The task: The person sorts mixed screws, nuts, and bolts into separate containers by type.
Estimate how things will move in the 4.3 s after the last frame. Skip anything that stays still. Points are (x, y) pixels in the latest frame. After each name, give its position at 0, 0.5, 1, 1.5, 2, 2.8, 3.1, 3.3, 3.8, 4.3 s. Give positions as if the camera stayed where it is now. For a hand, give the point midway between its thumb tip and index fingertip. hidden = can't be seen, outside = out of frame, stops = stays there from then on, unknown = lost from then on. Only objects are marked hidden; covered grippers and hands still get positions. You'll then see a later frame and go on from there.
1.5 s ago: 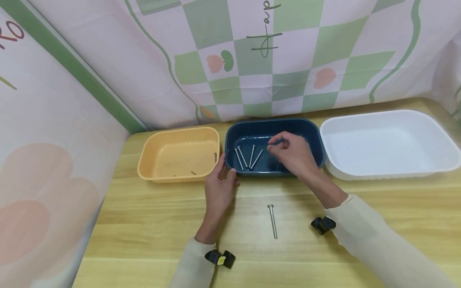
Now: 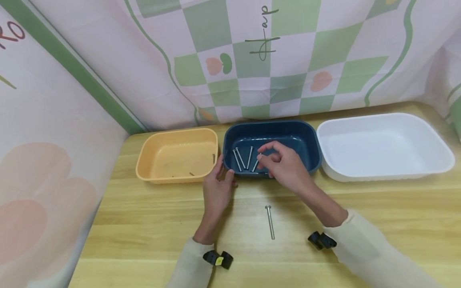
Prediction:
right hand: (267, 153) (269, 161) (271, 166) (271, 170) (271, 181) (273, 189) (273, 193) (275, 194) (278, 199) (278, 202)

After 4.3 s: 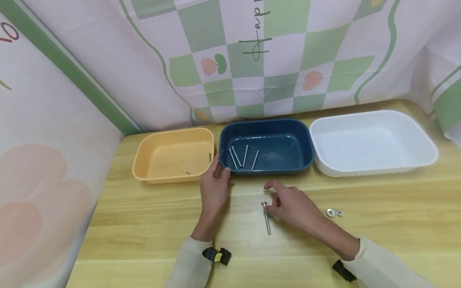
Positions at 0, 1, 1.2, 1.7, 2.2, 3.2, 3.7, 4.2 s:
long silver bolt: (267, 218) (267, 218) (267, 218) (266, 218) (266, 218) (263, 217) (261, 214) (259, 208)
right hand: (274, 198) (271, 202) (270, 202) (269, 205) (271, 206) (266, 207) (265, 203) (265, 196)

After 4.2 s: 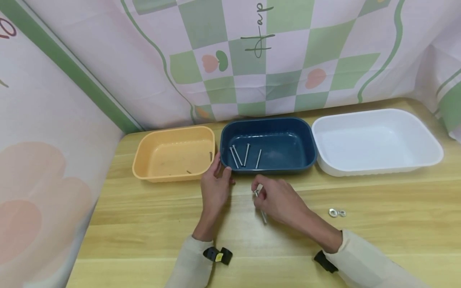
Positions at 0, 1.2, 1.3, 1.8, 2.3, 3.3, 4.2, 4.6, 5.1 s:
long silver bolt: (261, 207) (268, 190) (269, 188) (272, 182) (275, 171) (276, 157) (273, 150) (264, 157) (264, 157)
right hand: (266, 195) (277, 177) (277, 175) (280, 169) (283, 159) (284, 146) (283, 140) (282, 142) (282, 144)

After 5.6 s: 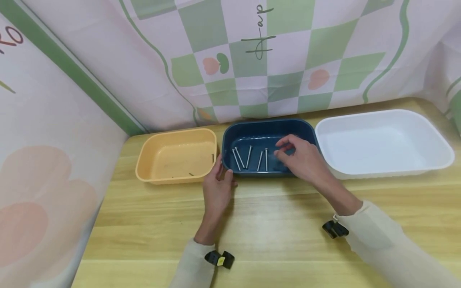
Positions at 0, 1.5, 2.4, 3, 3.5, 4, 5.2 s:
left hand: (235, 161) (238, 167) (247, 170) (251, 172) (262, 174) (274, 181) (297, 195)
right hand: (285, 150) (286, 151) (297, 150) (303, 152) (316, 149) (343, 148) (387, 153)

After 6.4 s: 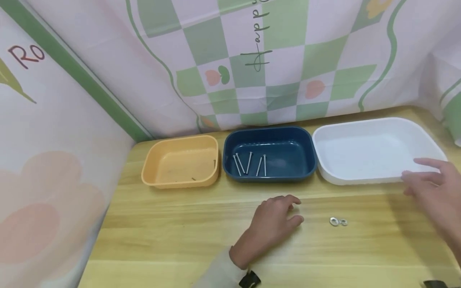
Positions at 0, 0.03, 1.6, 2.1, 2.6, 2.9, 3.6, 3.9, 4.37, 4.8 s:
left hand: (311, 210) (312, 211) (325, 220) (331, 221) (336, 224) (335, 224) (338, 220) (339, 221) stops

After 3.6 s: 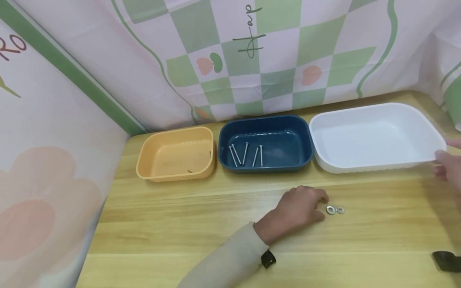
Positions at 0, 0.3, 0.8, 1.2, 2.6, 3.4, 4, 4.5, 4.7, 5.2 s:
larger silver nut: (331, 210) (331, 210) (331, 210) (331, 210) (329, 207) (331, 193) (331, 179) (333, 165) (336, 162) (339, 152)
left hand: (335, 209) (336, 209) (337, 210) (338, 211) (331, 208) (334, 195) (341, 180) (343, 166) (346, 163) (350, 155)

